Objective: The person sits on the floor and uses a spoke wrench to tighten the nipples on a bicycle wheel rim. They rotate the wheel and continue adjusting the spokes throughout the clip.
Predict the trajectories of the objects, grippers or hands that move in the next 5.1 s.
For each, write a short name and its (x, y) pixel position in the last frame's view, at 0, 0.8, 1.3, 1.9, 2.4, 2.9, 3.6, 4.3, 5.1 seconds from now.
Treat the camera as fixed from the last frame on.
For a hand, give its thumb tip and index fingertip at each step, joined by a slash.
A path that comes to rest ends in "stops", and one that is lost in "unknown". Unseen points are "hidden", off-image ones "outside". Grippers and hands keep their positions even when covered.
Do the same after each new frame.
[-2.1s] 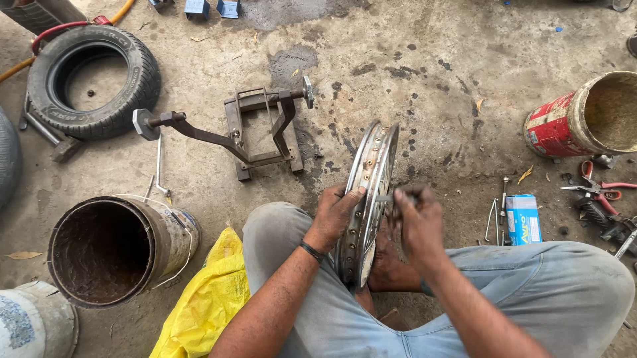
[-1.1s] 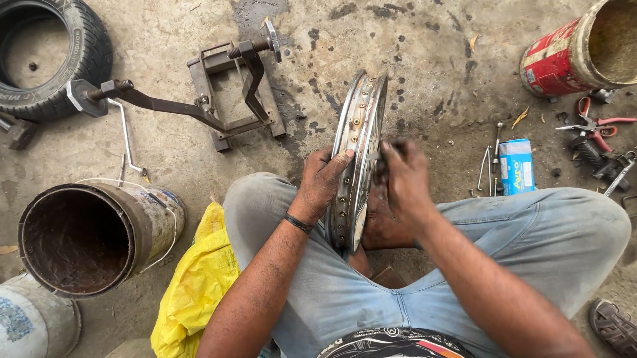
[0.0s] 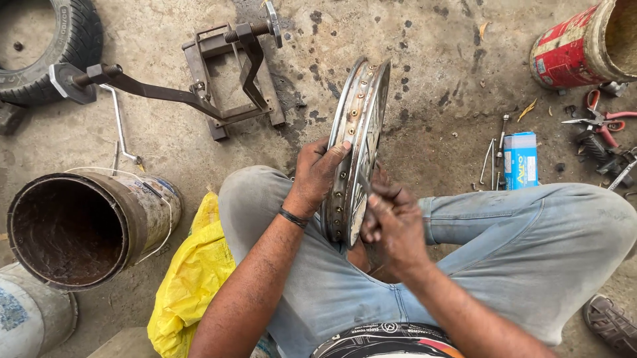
spoked metal wheel rim: (355, 149) (357, 149) (355, 144) (359, 145) (355, 147) (357, 142) (360, 133) (354, 142) (358, 146)
small metal spoke wrench: (366, 187) (377, 126) (375, 129) (376, 165) (363, 171) (375, 167) (381, 127) (372, 170) (383, 145)
left hand: (346, 145)/(353, 154) (349, 143)/(357, 148) (347, 142)/(356, 150) (349, 135)/(353, 145) (330, 138)/(335, 136) (337, 146)/(340, 152) (349, 152)/(359, 151) (340, 146)/(352, 145) (352, 145)/(364, 159)
right hand: (376, 189)/(375, 186) (382, 121)/(376, 119) (379, 128)/(378, 126) (376, 167)/(376, 173) (356, 178)/(356, 173) (384, 185)/(383, 171) (384, 110)/(384, 110) (373, 166)/(380, 166) (392, 131)/(395, 139)

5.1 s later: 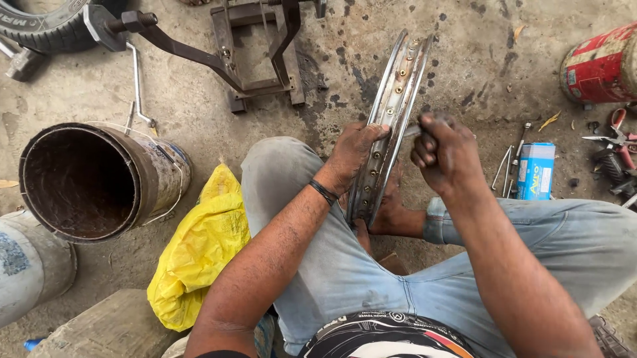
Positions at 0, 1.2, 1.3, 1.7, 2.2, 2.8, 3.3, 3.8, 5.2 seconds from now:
small metal spoke wrench: (414, 130) (413, 129) (393, 170) (418, 130) (412, 125) (391, 171) (416, 152) (419, 131) (391, 159)
left hand: (384, 125)/(391, 142) (378, 128)/(388, 127) (374, 126)/(384, 136) (386, 129)/(395, 133) (378, 126)/(388, 131) (372, 124)/(381, 131) (375, 125)/(385, 139) (379, 129)/(387, 144) (366, 126)/(373, 136)
right hand: (426, 116)/(428, 125) (419, 124)/(413, 124) (406, 170)/(406, 166) (419, 119)/(413, 132) (418, 120)/(417, 127) (396, 168)/(399, 168) (413, 150)/(408, 150) (424, 121)/(424, 128) (399, 161)/(401, 160)

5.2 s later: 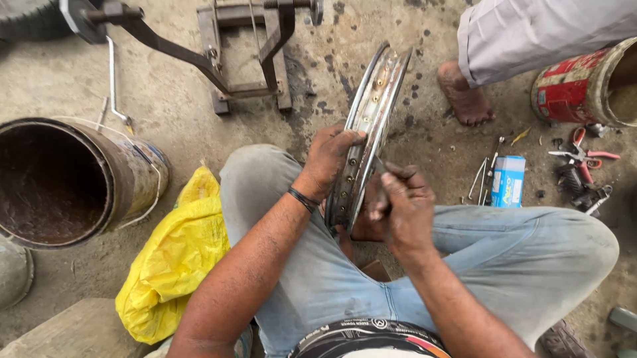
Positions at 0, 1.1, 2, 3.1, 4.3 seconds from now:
spoked metal wheel rim: (365, 135) (370, 130) (366, 129) (369, 129) (381, 124)
small metal spoke wrench: (380, 167) (381, 171) (395, 140) (395, 148) (395, 123)
left hand: (356, 134)/(362, 144) (358, 131)/(368, 139) (354, 126)/(363, 135) (362, 128)/(366, 133) (367, 130)/(373, 134)
right hand: (388, 170)/(390, 169) (393, 176)/(392, 169) (398, 139)/(393, 142) (400, 142)/(401, 146) (402, 113)/(399, 110)

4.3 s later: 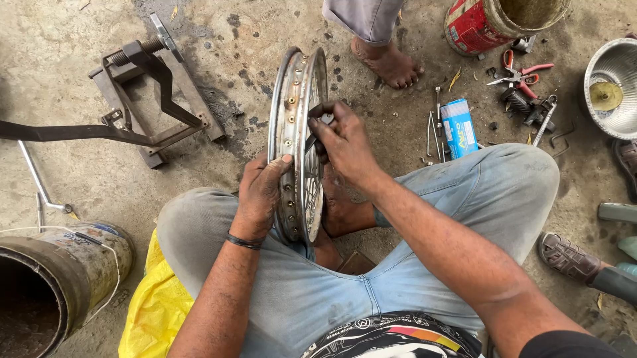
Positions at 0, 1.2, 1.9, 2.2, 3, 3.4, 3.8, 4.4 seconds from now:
spoked metal wheel rim: (299, 144) (290, 146) (289, 161) (287, 164) stops
small metal spoke wrench: (313, 137) (309, 163) (306, 177) (304, 211) (306, 173) (304, 215) (307, 154) (306, 152)
left hand: (285, 156)/(296, 155) (278, 150)/(281, 164) (279, 190)/(281, 182) (282, 192)/(282, 180) (274, 194)/(274, 180) (280, 194)/(279, 184) (279, 196)/(278, 180) (278, 196)/(279, 185)
right hand: (315, 125)/(313, 123) (318, 166)/(316, 162) (313, 183)/(314, 177) (302, 208)/(301, 205) (314, 178)/(313, 174) (302, 218)/(301, 211) (321, 162)/(321, 150) (320, 162)/(320, 150)

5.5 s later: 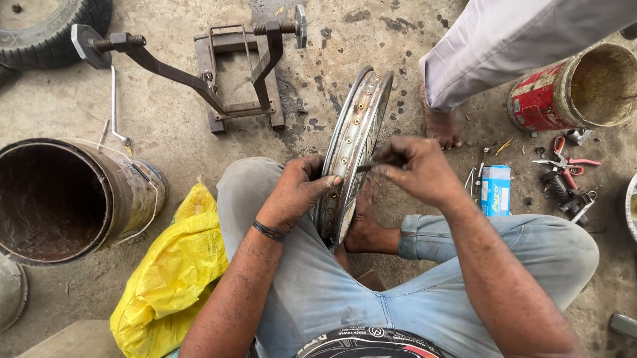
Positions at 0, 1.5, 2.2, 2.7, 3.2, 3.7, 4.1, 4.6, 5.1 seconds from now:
small metal spoke wrench: (366, 168) (370, 175) (371, 169) (357, 209) (370, 154) (363, 180) (358, 195) (367, 172) (373, 163)
right hand: (375, 172)/(379, 166) (382, 180)/(381, 173) (375, 165)/(376, 153) (355, 216)/(353, 209) (376, 165)/(375, 155) (365, 189)/(370, 196) (349, 183)/(348, 192) (365, 179)/(373, 183) (376, 175)/(372, 164)

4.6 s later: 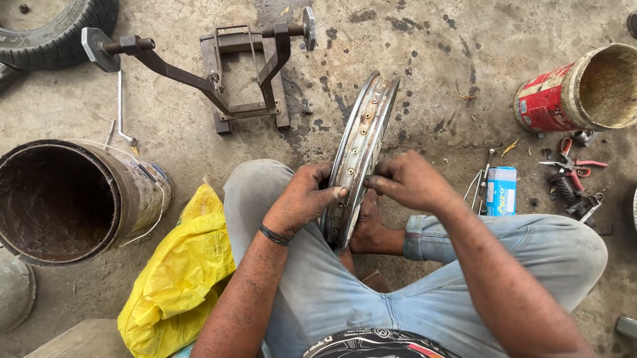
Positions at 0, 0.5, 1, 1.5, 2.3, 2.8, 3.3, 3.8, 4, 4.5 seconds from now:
small metal spoke wrench: (370, 177) (377, 168) (373, 178) (377, 178) (376, 173) (385, 174) (374, 176) (382, 169) (373, 177) (382, 167)
right hand: (369, 184)/(376, 188) (380, 181)/(376, 170) (380, 187)/(375, 181) (386, 177)/(386, 174) (381, 180)/(377, 167) (393, 162)/(391, 150) (378, 187)/(385, 185) (383, 181)/(386, 175) (380, 189)/(386, 185) (378, 178)/(378, 169)

